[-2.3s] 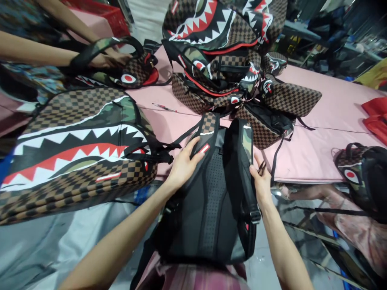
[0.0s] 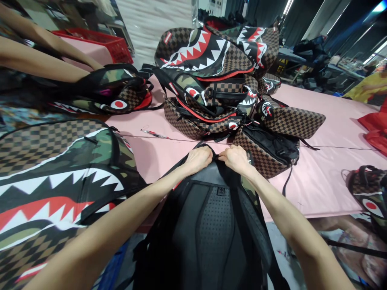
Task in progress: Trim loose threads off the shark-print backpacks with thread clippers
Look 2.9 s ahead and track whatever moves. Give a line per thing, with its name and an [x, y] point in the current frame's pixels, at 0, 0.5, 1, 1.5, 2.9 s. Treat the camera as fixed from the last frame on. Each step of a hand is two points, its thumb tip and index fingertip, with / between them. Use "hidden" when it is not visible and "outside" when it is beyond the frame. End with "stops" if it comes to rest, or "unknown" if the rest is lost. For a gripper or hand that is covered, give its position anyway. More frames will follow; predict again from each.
left hand: [210, 155]/[210, 157] [210, 156]/[210, 158] [203, 155]/[204, 158] [205, 158]/[212, 154] [202, 149]/[205, 140]
right hand: [219, 157]/[220, 155] [220, 157]/[221, 156] [216, 156]/[218, 157] [221, 153]/[222, 156] [228, 160]/[232, 149]

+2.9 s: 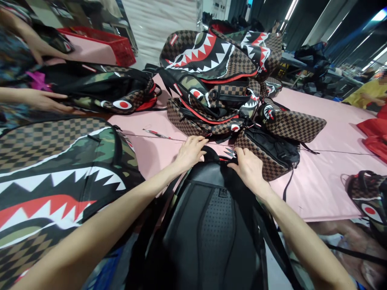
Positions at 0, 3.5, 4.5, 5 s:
shark-print backpack with black padded back: [213, 227] [215, 240] [211, 226] [212, 226]
small black thread clippers: [230, 153] [295, 220] hidden hidden
left hand: [205, 151]/[208, 142] [193, 152]/[201, 161] [212, 216]/[210, 220] [213, 216]/[211, 219]
right hand: [231, 163]/[235, 151] [281, 220]/[278, 216] [212, 165]/[213, 164] [211, 166]/[213, 164]

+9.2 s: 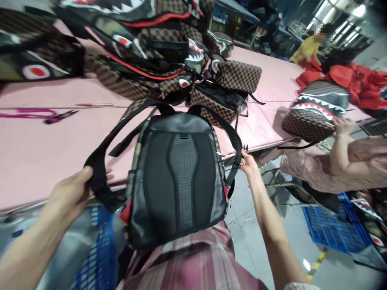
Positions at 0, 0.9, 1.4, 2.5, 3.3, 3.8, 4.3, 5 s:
shark-print backpack with black padded back: [180, 177] [183, 178] [182, 180] [180, 185] stops
left hand: [96, 164]/[105, 161] [187, 145]/[182, 134] [176, 152]/[179, 151] [172, 172]/[180, 166] [178, 155]/[181, 154] [178, 154]/[179, 156] [170, 150]/[173, 153] [170, 150]/[173, 152]

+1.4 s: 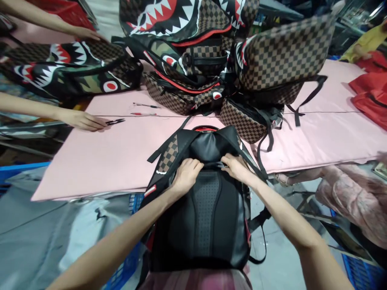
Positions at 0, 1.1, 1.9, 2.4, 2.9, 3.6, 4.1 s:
left hand: [201, 169]/[203, 168] [195, 189]/[202, 184] [202, 172]/[205, 170] [202, 171]/[203, 173] [195, 166]/[197, 168] [195, 166]/[198, 168] [209, 161]/[209, 159]
right hand: [223, 167]/[222, 166] [211, 175]/[209, 173] [209, 173]/[208, 172] [214, 170]/[212, 169] [213, 171]/[211, 170] [207, 169]/[205, 169] [220, 168]/[217, 165]

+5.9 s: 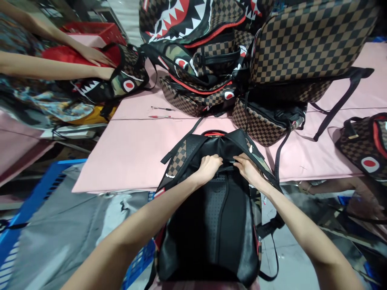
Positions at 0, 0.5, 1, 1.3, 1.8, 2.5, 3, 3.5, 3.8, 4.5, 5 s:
shark-print backpack with black padded back: [212, 209] [211, 207] [207, 206] [208, 204] [203, 200] [209, 214] [210, 216] [212, 229] [211, 229] [214, 223] [214, 223]
small black thread clippers: [232, 162] [231, 158] [258, 178] [277, 192] [322, 225] [316, 245] [313, 240] [305, 234] [307, 237] [307, 240] [298, 230]
left hand: [220, 162]/[220, 164] [221, 165]/[220, 168] [217, 166]/[216, 168] [215, 166]/[215, 167] [260, 219]/[265, 219] [285, 241]/[281, 232] [281, 235]/[286, 226] [280, 244]/[283, 247] [275, 233]/[277, 238] [267, 230]/[270, 233] [268, 227]/[268, 229]
right hand: [235, 163]/[232, 158] [234, 159]/[230, 159] [224, 163]/[221, 164] [222, 161]/[220, 165] [306, 225]/[308, 215] [295, 240]/[288, 222] [298, 237]/[295, 236] [293, 237]/[294, 240] [295, 237]/[291, 237] [294, 240]/[288, 234] [280, 230]/[281, 221]

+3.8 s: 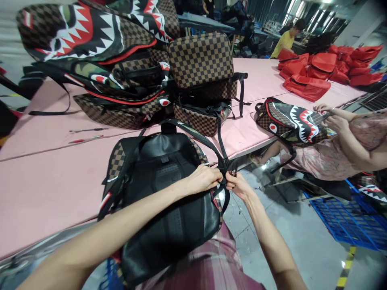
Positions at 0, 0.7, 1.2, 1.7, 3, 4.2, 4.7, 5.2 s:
shark-print backpack with black padded back: [164, 200] [166, 193] [166, 194] [166, 192] [165, 189] [166, 196] stops
small black thread clippers: [233, 172] [230, 172] [227, 171] [222, 172] [224, 179] [225, 181] [220, 191] [219, 189]
left hand: [217, 182]/[219, 184] [211, 182]/[214, 184] [210, 179]/[211, 181] [208, 185]/[209, 188] [212, 182]/[208, 183] [212, 174]/[205, 183] [214, 172]/[208, 181] [216, 170]/[210, 179]
right hand: [225, 174]/[228, 179] [220, 173]/[223, 177] [216, 176]/[218, 172] [210, 175]/[212, 173] [213, 180]/[211, 180] [213, 181]/[212, 181] [216, 183]/[210, 180] [216, 180]/[211, 180]

